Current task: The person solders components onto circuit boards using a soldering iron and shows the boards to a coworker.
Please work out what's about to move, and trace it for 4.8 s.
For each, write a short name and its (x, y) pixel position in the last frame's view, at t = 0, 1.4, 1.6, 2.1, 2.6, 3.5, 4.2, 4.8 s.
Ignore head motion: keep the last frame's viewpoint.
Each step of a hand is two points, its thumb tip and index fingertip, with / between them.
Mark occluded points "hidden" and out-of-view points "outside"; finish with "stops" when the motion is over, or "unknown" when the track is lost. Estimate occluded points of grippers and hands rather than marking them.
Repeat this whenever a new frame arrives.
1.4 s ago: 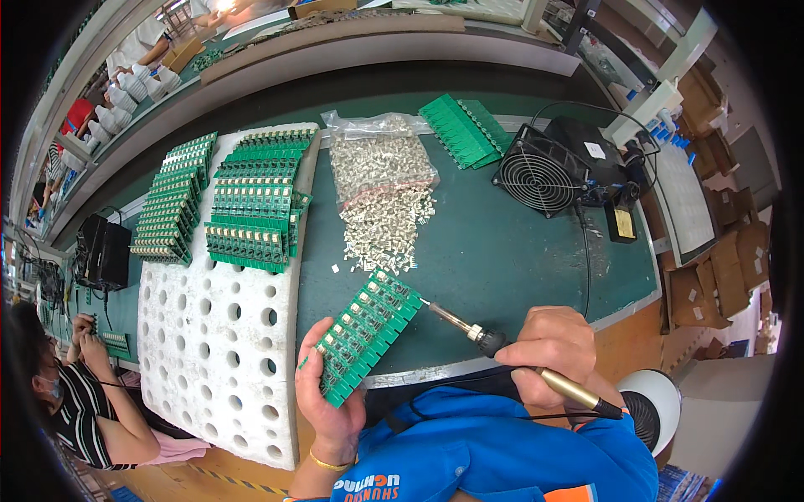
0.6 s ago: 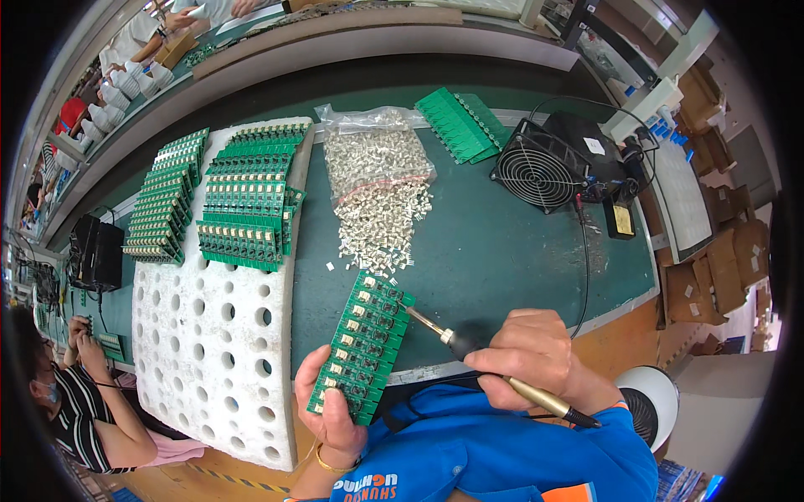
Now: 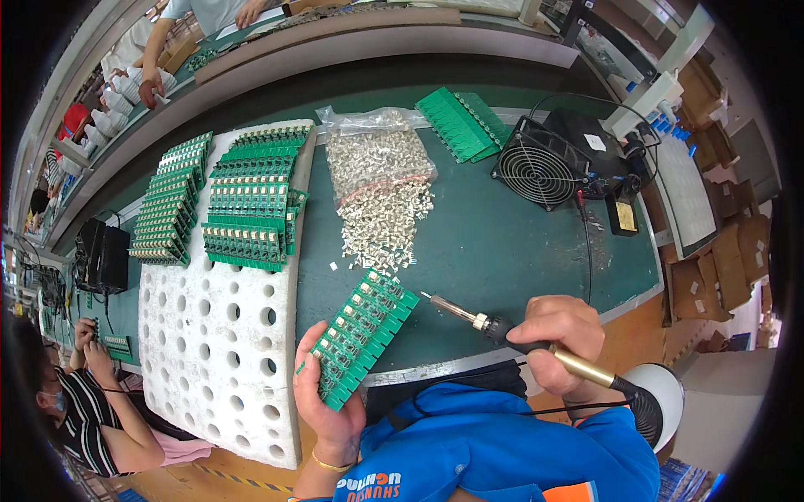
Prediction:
green circuit board panel: (362, 336) (373, 348) (372, 349) (369, 350) (370, 343) (385, 335) (388, 338) (387, 347)
soldering iron: (525, 340) (512, 356) (506, 365) (513, 369) (517, 358) (545, 327) (548, 317) (540, 337)
thin solder wire: hidden (288, 434) hidden hidden hidden (301, 361) (300, 356) (286, 372)
left hand: (303, 358)/(319, 324) (323, 379)/(325, 339) (328, 386)/(322, 345) (329, 388)/(320, 345) (312, 364)/(328, 328) (324, 339)/(362, 322) (328, 337)/(365, 325) (319, 346)/(355, 325)
right hand: (518, 356)/(517, 333) (499, 363)/(500, 354) (489, 370)/(492, 361) (498, 374)/(500, 364) (507, 363)/(508, 352) (572, 336)/(546, 308) (556, 321)/(545, 304) (528, 349)/(521, 336)

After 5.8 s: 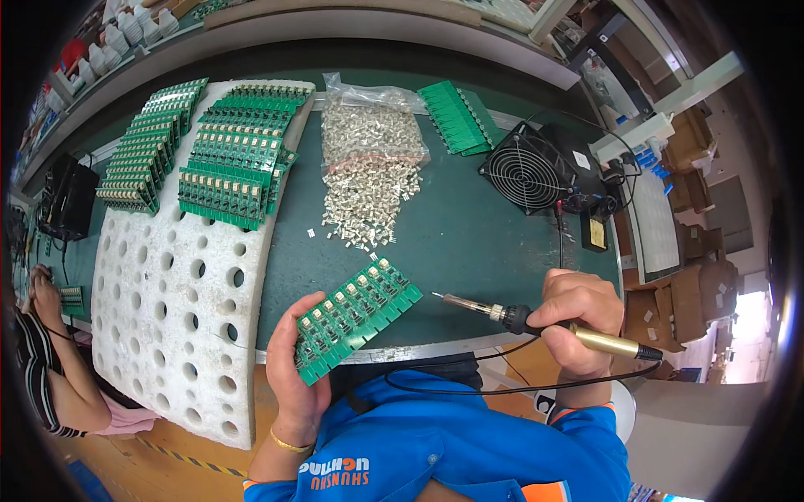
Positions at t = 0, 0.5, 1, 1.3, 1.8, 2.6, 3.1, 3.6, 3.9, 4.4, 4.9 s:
green circuit board panel: (356, 319) (344, 314) (372, 297) (363, 277) (377, 297) (378, 313) (378, 314) (376, 314) (378, 316) (367, 313) (374, 316)
soldering iron: (543, 325) (609, 299) (628, 234) (617, 230) (586, 317) (514, 347) (528, 332) (533, 338) (528, 341) (564, 317) (562, 309)
thin solder wire: hidden hidden hidden hidden (265, 315) (261, 372) (255, 374) (255, 373) (255, 373) (259, 352) (262, 333)
left hand: (283, 317)/(314, 293) (283, 310)/(318, 291) (317, 294)/(345, 274) (300, 286)/(323, 272) (311, 288)/(345, 268) (308, 325)/(333, 290) (307, 328)/(330, 294) (303, 324)/(330, 291) (305, 328)/(332, 294) (295, 316)/(325, 288) (300, 308)/(337, 288)
right hand: (539, 336)/(537, 319) (611, 292)/(609, 285) (627, 215)/(628, 211) (614, 216)/(617, 212) (590, 308)/(583, 306) (493, 338)/(494, 336) (505, 330)/(506, 324) (512, 333)/(515, 326) (508, 330)/(508, 326) (571, 315)/(539, 304) (547, 321)/(547, 308)

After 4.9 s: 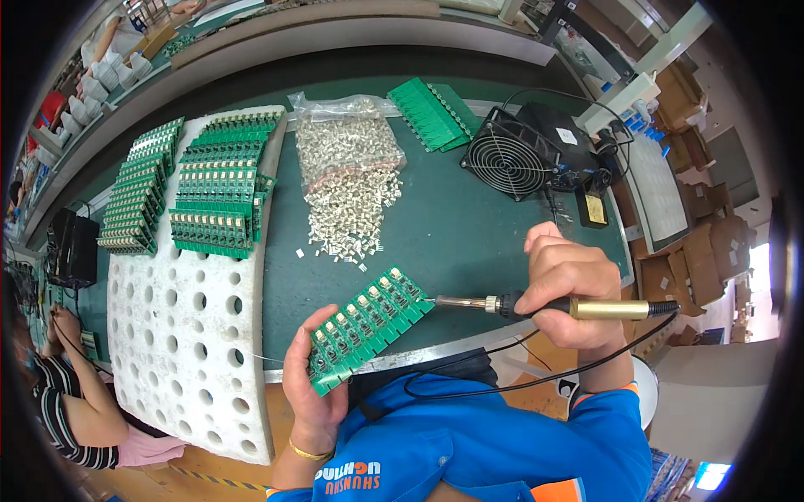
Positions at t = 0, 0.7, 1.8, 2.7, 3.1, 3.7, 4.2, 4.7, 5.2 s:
green circuit board panel: (368, 329) (372, 336) (379, 326) (380, 320) (375, 318) (355, 311) (345, 309) (343, 310) (354, 312)
soldering iron: (548, 306) (535, 325) (560, 285) (546, 290) (528, 332) (469, 402) (462, 398) stops
thin solder wire: (264, 358) (257, 365) (280, 337) (286, 333) (281, 335) (281, 376) (278, 384) (276, 370) (274, 358)
left hand: (295, 330)/(329, 306) (299, 337)/(329, 312) (311, 321)/(355, 308) (315, 318)/(360, 309) (310, 318)/(352, 304) (308, 337)/(323, 301) (302, 345)/(313, 300) (303, 344)/(309, 302) (300, 332)/(323, 301)
right hand: (533, 319)/(530, 307) (512, 338)/(508, 331) (595, 273)/(565, 272) (571, 276)/(546, 274) (536, 326)/(524, 315) (456, 412)/(451, 402) (448, 409)/(440, 403) (449, 421)/(442, 401) (453, 417)/(447, 392)

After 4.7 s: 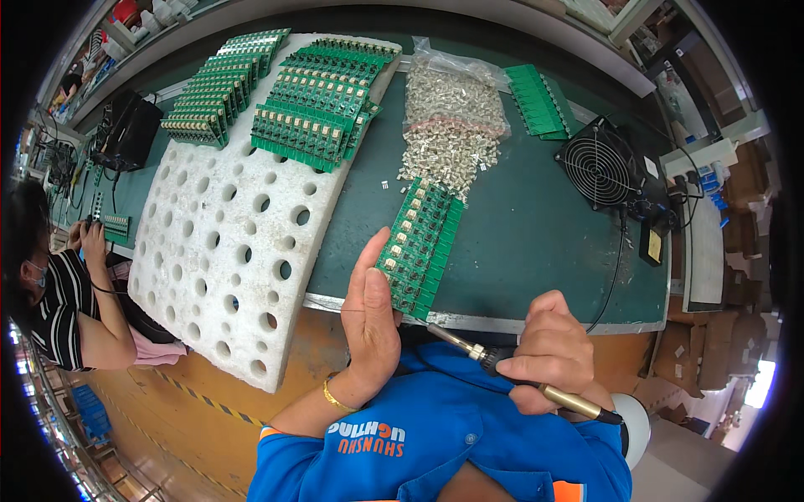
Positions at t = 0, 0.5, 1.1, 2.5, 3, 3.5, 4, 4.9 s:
green circuit board panel: (421, 248) (427, 257) (440, 267) (461, 226) (454, 246) (495, 273) (523, 268) (515, 245)
soldering iron: (518, 373) (518, 367) (532, 356) (472, 294) (521, 301) (531, 297) (557, 293) (555, 290)
thin solder wire: (327, 292) (327, 279) (338, 266) (361, 289) (355, 259) (393, 264) (441, 264) (430, 268)
left hand: (372, 269)/(384, 233) (368, 258)/(395, 237) (374, 258)/(415, 254) (423, 261)/(426, 222) (411, 248)/(426, 227) (451, 270)/(464, 254) (501, 282)/(512, 277) (504, 279)/(508, 253)
right hand: (493, 391)/(499, 365) (501, 386)/(506, 358) (522, 375)/(525, 344) (457, 314)/(456, 299) (493, 311)/(509, 300) (503, 307)/(522, 295) (515, 311)/(550, 288) (515, 309)/(552, 281)

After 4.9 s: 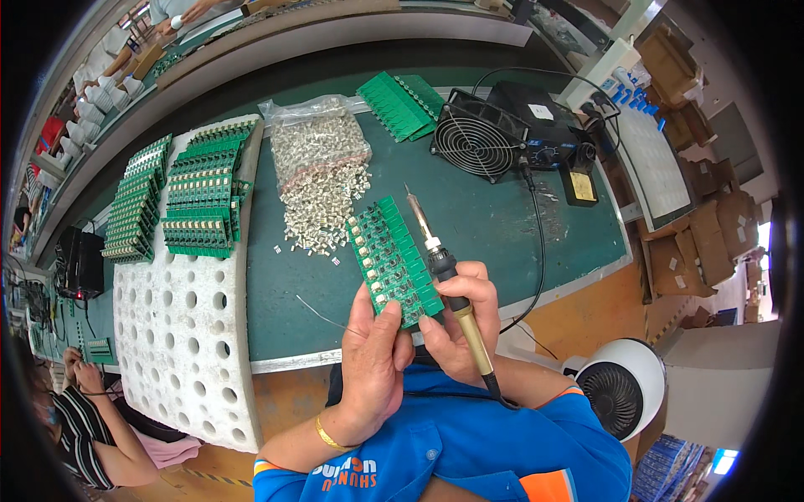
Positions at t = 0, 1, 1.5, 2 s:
green circuit board panel: (393, 262) (372, 263) stops
soldering iron: (452, 289) (483, 278) stops
thin solder wire: (319, 314) (298, 318) (287, 322) (283, 323)
left hand: (390, 299)/(395, 271) (360, 298)/(366, 264) (349, 306)/(355, 269) (349, 306)/(358, 271)
right hand: (421, 321)/(441, 284) (459, 297)/(477, 283) (452, 299)/(471, 285) (460, 308)/(475, 288)

